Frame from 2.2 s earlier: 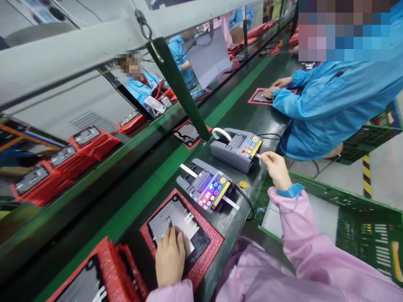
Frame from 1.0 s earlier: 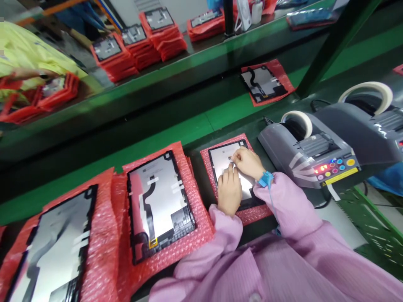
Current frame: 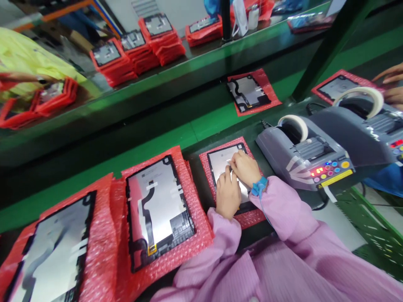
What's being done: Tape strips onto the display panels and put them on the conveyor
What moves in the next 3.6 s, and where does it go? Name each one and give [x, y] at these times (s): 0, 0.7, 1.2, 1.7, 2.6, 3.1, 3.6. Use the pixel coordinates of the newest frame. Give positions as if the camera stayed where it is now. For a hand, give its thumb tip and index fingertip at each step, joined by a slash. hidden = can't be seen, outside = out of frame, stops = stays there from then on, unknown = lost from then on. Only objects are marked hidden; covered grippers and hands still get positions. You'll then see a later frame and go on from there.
display panel on red bubble wrap: [233, 179] [235, 179] [218, 212] [161, 205] [161, 205] stops
stack of display panels in red bubble wrap: [160, 211] [160, 211] [160, 211] [160, 211] [160, 211] [160, 211] [170, 222]
display panel on red bubble wrap: [249, 92] [249, 92] [249, 92] [249, 92] [246, 122] [242, 154] [219, 208]
left hand: [234, 182]/[234, 173] [221, 196]/[213, 179] [180, 269]/[175, 243] [131, 238]/[119, 224] [130, 239]/[131, 224] [141, 259]/[145, 241] [152, 290]/[147, 271]
right hand: [231, 161]/[232, 162] [242, 160]/[239, 153] [219, 167]/[213, 135] [172, 166]/[173, 153] unknown

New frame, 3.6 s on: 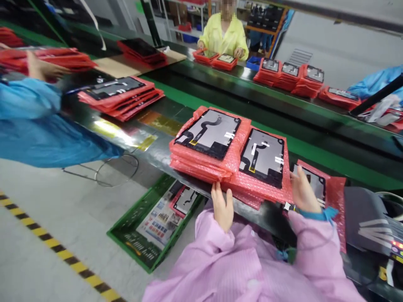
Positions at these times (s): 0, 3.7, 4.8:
display panel on red bubble wrap: [263, 157] [131, 217] [178, 195]
stack of display panels in red bubble wrap: [261, 170] [133, 224] [177, 198]
left hand: [228, 188]/[220, 179] [122, 243]/[112, 242] [182, 199]/[182, 201]
right hand: [294, 169]/[283, 168] [129, 206]/[138, 208] [169, 193]/[171, 195]

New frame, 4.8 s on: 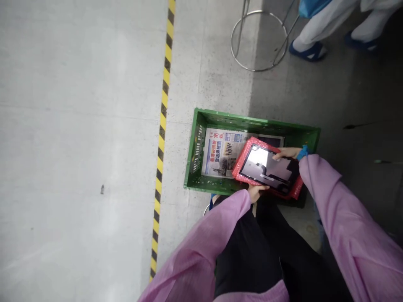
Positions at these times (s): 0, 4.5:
display panel on red bubble wrap: [268, 169] [222, 160]
stack of display panels in red bubble wrap: [268, 173] [222, 161]
left hand: [270, 184]/[265, 181] [213, 159]/[206, 153]
right hand: [273, 159]/[265, 156] [244, 163]/[243, 161]

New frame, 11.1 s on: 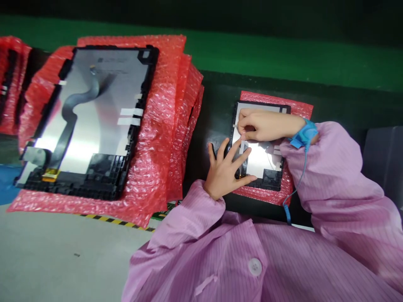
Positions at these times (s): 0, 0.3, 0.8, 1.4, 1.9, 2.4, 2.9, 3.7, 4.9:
display panel on red bubble wrap: [261, 146] [261, 146] [261, 146] [261, 146] [261, 146] [261, 146] [261, 146] [258, 146] [227, 144]
long white tape strip: [241, 141] [242, 142] hidden hidden hidden hidden hidden [211, 136] [211, 136]
short white tape strip: hidden hidden hidden outside outside [258, 127] [258, 125] [258, 126] hidden
left hand: [257, 177]/[250, 150] [257, 178]/[249, 149] [251, 185]/[251, 164] [250, 166]/[255, 150] [254, 156]/[259, 141] [256, 154]/[259, 137] [256, 154]/[258, 136] [246, 147]/[244, 130] [212, 139]/[205, 117]
right hand: [241, 137]/[246, 138] [240, 139]/[247, 137] [274, 152]/[270, 140] outside outside [263, 126]/[260, 129] [263, 125]/[260, 129] [295, 123]/[303, 117] [318, 100]/[326, 90]

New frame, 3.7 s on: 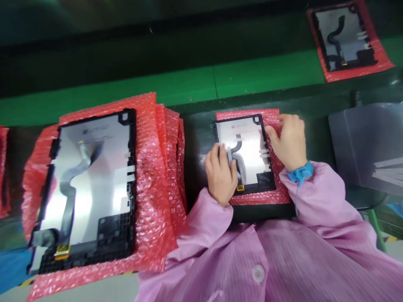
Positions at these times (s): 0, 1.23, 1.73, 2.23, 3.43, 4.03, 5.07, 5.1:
display panel on red bubble wrap: [245, 156] [217, 162] stops
display panel on red bubble wrap: [344, 38] [344, 38] [295, 53] hidden [281, 159] [277, 156] stops
long white tape strip: outside outside hidden hidden hidden [265, 162] hidden hidden
left hand: [234, 161]/[228, 146] [203, 163]/[190, 145] [212, 182]/[210, 168] [231, 186]/[228, 172] [270, 196]/[267, 180] [266, 177]/[265, 164] [278, 167]/[274, 151] [278, 167]/[273, 151]
right hand: [268, 129]/[273, 121] [279, 106]/[283, 96] [340, 55]/[338, 54] unknown

